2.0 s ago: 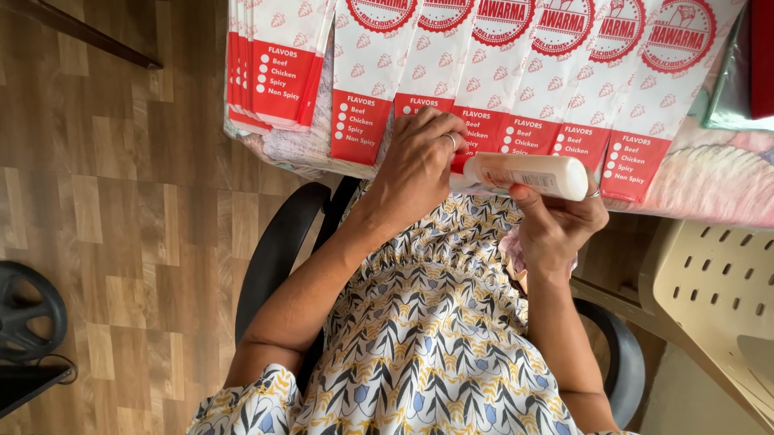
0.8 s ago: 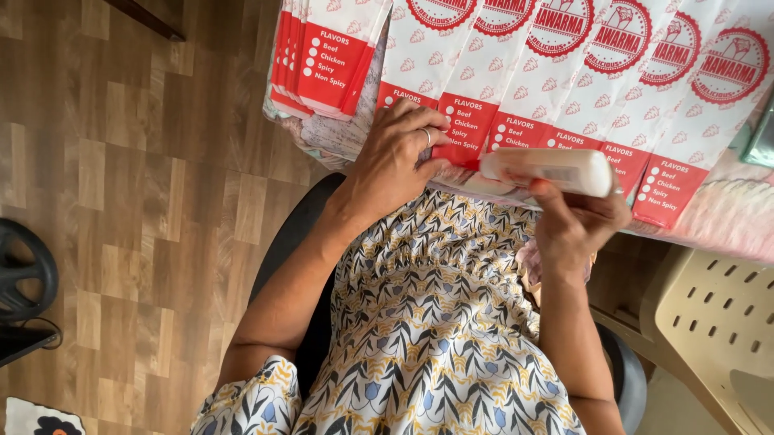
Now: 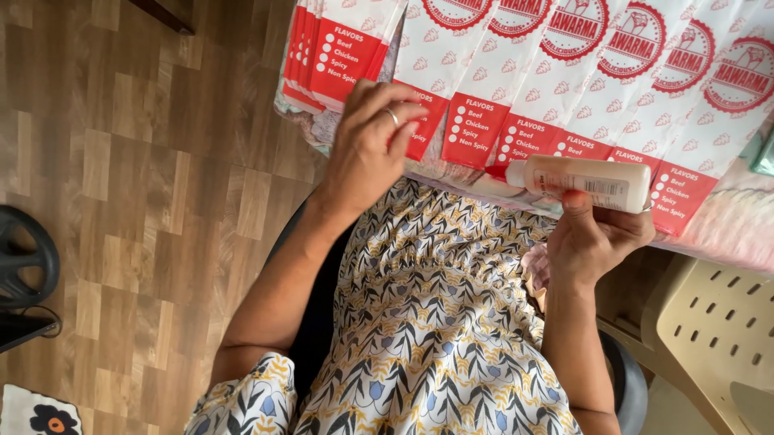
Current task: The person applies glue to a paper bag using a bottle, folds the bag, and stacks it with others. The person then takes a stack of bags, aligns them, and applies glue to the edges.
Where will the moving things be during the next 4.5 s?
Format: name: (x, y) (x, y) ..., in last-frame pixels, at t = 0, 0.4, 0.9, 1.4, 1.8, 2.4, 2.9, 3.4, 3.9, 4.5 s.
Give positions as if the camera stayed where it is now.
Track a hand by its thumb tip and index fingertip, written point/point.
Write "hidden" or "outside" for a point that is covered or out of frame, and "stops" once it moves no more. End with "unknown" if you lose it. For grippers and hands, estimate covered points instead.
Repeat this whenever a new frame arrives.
glue bottle with red tip: (576, 182) (481, 154) (498, 152) (448, 145) (694, 177) outside stops
red and white shawarma paper bag: (714, 128) (714, 128) (714, 128) (714, 128) (714, 128) (714, 128) (709, 140) (713, 142) (720, 140) (726, 139)
left hand: (418, 126)/(427, 120) (390, 160)/(397, 135) (390, 157)/(395, 134) (373, 142)/(396, 132) (388, 137)/(410, 120) (634, 222)/(675, 217) (649, 232)/(659, 222) (664, 216)/(668, 217) (678, 223)/(669, 210) (622, 220)/(639, 214)
right hand: (573, 195)/(599, 177) (471, 173)/(496, 147) (486, 170)/(513, 141) (444, 166)/(470, 141) (707, 193)/(702, 202) outside (728, 244)/(717, 234) (713, 224)/(732, 231) (728, 221)/(737, 222) (705, 228)/(713, 216)

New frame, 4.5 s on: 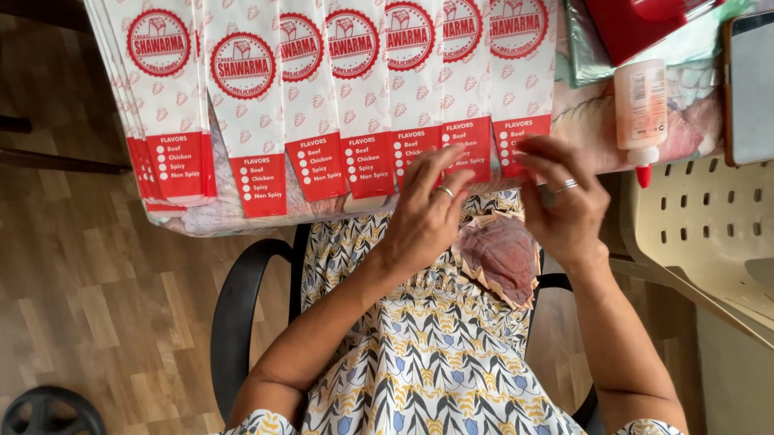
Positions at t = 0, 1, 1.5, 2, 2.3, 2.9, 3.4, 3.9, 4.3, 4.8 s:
left hand: (466, 188)/(473, 178) (456, 179)/(451, 182) (465, 179)/(454, 167) (425, 196)/(426, 181) (407, 199)/(409, 189) (408, 187)/(401, 187) (418, 183)/(406, 171) (394, 202)/(391, 187) (362, 203)/(360, 194) (359, 192)/(353, 200)
right hand: (522, 168)/(514, 157) (472, 171)/(490, 168) (489, 168)/(489, 165) (458, 181)/(451, 169) (425, 193)/(421, 185) (428, 179)/(436, 183) (435, 175)/(434, 176) (428, 179)/(413, 172) (378, 198)/(371, 192) (373, 186)/(381, 191)

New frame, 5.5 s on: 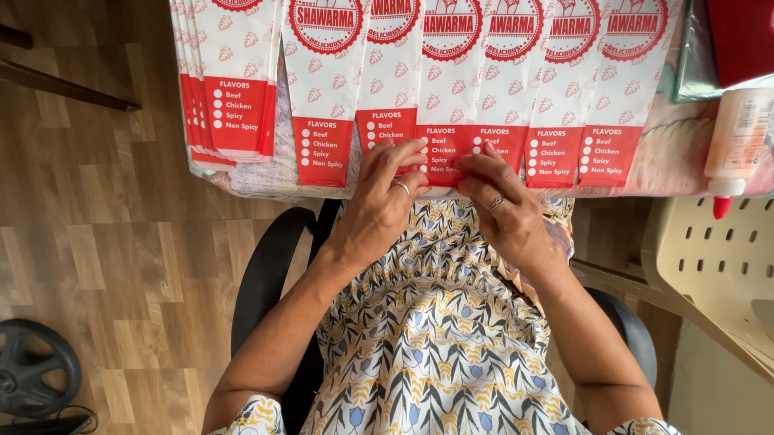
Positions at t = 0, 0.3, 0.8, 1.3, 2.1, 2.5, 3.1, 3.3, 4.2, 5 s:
left hand: (428, 184)/(424, 180) (431, 180)/(423, 184) (426, 179)/(422, 170) (436, 173)/(423, 165) (368, 187)/(368, 177) (369, 178)/(361, 180) (365, 175)/(354, 163) (378, 173)/(357, 155) (306, 187)/(303, 184) (298, 174)/(278, 176)
right hand: (462, 181)/(456, 182) (459, 175)/(461, 181) (440, 173)/(458, 158) (454, 174)/(456, 160) (389, 188)/(386, 176) (390, 177)/(395, 179) (389, 172)/(387, 161) (392, 175)/(387, 159) (321, 190)/(320, 183) (315, 171)/(314, 160)

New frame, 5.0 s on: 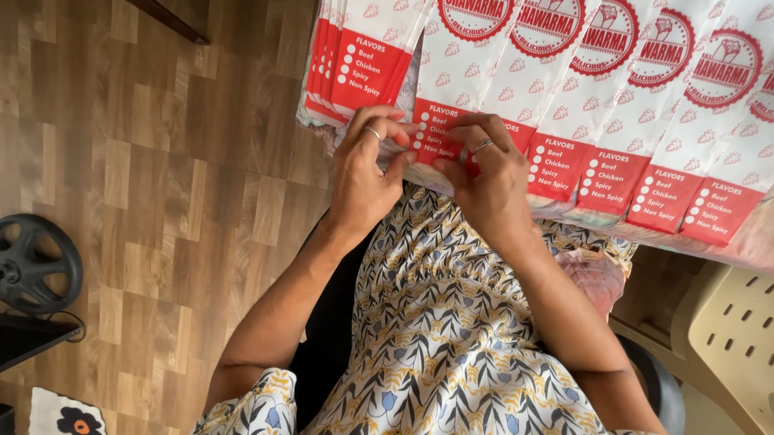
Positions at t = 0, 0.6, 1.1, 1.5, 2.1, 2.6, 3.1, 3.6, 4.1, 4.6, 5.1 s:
red and white shawarma paper bag: (457, 66) (460, 65) (458, 66) (458, 66) (458, 66) (458, 66) (458, 66) (466, 45) (531, 83) hidden hidden
red and white shawarma paper bag: (580, 99) (580, 99) (580, 99) (580, 99) (580, 99) (580, 99) (580, 99) (580, 99) (597, 94) hidden hidden
red and white shawarma paper bag: (746, 147) (746, 147) (746, 147) (746, 147) (746, 147) (746, 147) (746, 147) (761, 129) (666, 117) hidden hidden
stack of shawarma paper bags: hidden hidden hidden hidden hidden hidden hidden hidden hidden (636, 84) (669, 89)
left hand: (414, 153)/(402, 150) (420, 147)/(425, 130) (437, 181)/(461, 175) (563, 315)/(578, 299) (550, 287)/(547, 285) (555, 275)/(557, 273) (566, 277)/(576, 286) (549, 126)/(522, 22) (600, 109)/(550, 33) (669, 117)/(599, 69) (590, 70)/outside
right hand: (439, 155)/(446, 145) (447, 159)/(455, 142) (543, 247)/(563, 227) (585, 320)/(596, 307) (598, 323)/(593, 315) (599, 316)/(598, 322) (658, 320)/(673, 312) (724, 183)/outside (638, 164)/(737, 111) (620, 150)/(717, 67) (713, 130)/(752, 49)

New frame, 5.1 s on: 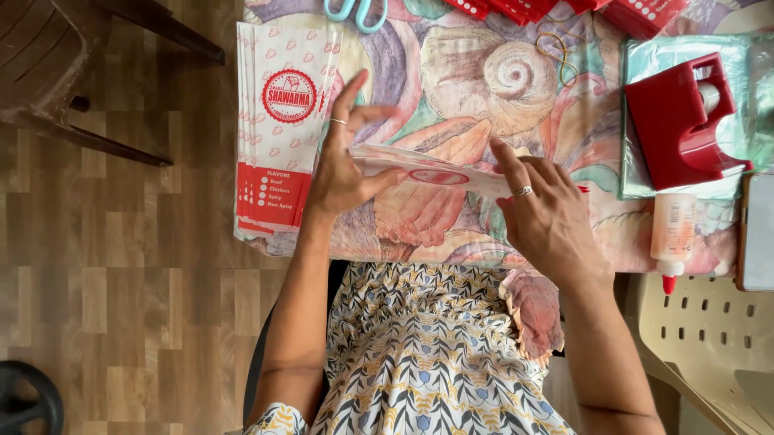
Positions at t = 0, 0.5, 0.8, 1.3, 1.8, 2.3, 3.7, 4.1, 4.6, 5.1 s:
stack of shawarma paper bags: (460, 176) (471, 194) (477, 193) (491, 188) (480, 193) (478, 198) (481, 205) (480, 195) (480, 201) (488, 200)
left hand: (408, 173)/(364, 80) (423, 189)/(416, 131) (427, 182)/(414, 127) (434, 185)/(426, 127) (437, 195)/(429, 128) (436, 190)/(429, 129) (439, 197)/(433, 144) (435, 183)/(429, 146) (436, 196)/(429, 146) (440, 196)/(433, 146)
right hand: (509, 191)/(499, 144) (526, 233)/(549, 178) (587, 251)/(603, 226) (613, 211)/(616, 211) (582, 219)/(593, 203) (585, 206)/(588, 202) (576, 226)/(589, 210) (573, 232)/(577, 224) (561, 240)/(583, 225) (564, 236)/(609, 208)

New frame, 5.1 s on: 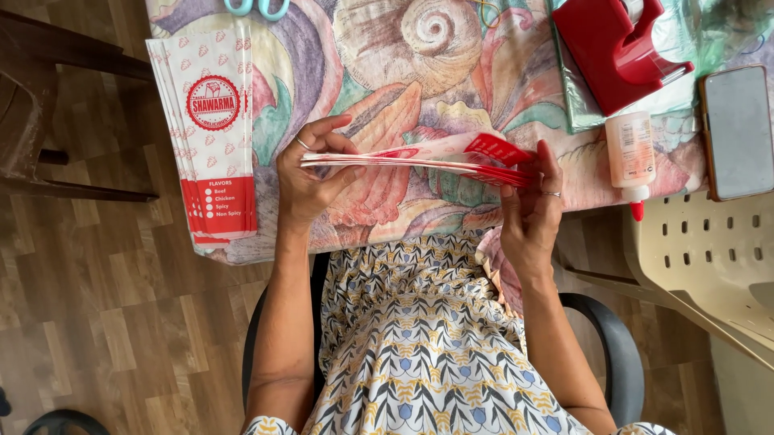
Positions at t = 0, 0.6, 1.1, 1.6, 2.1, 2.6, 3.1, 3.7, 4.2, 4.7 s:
stack of shawarma paper bags: (420, 162) (419, 162) (419, 167) (418, 163) (413, 168) (414, 164) (416, 251) (406, 289) (409, 271) (407, 254)
left hand: (370, 168)/(348, 119) (368, 170)/(345, 118) (367, 169)/(346, 120) (366, 161)/(348, 121) (363, 169)/(343, 126) (363, 164)/(347, 126) (407, 266)/(370, 181) (442, 300)/(442, 302) (419, 258)/(411, 254) (399, 250)/(393, 247)
right hand: (508, 184)/(544, 145) (517, 188)/(546, 155) (533, 169)/(535, 166) (522, 176)/(525, 171) (510, 191)/(519, 178) (503, 184)/(509, 178) (527, 261)/(567, 216) (465, 325)/(463, 304) (485, 280)/(480, 243) (468, 237)/(458, 241)

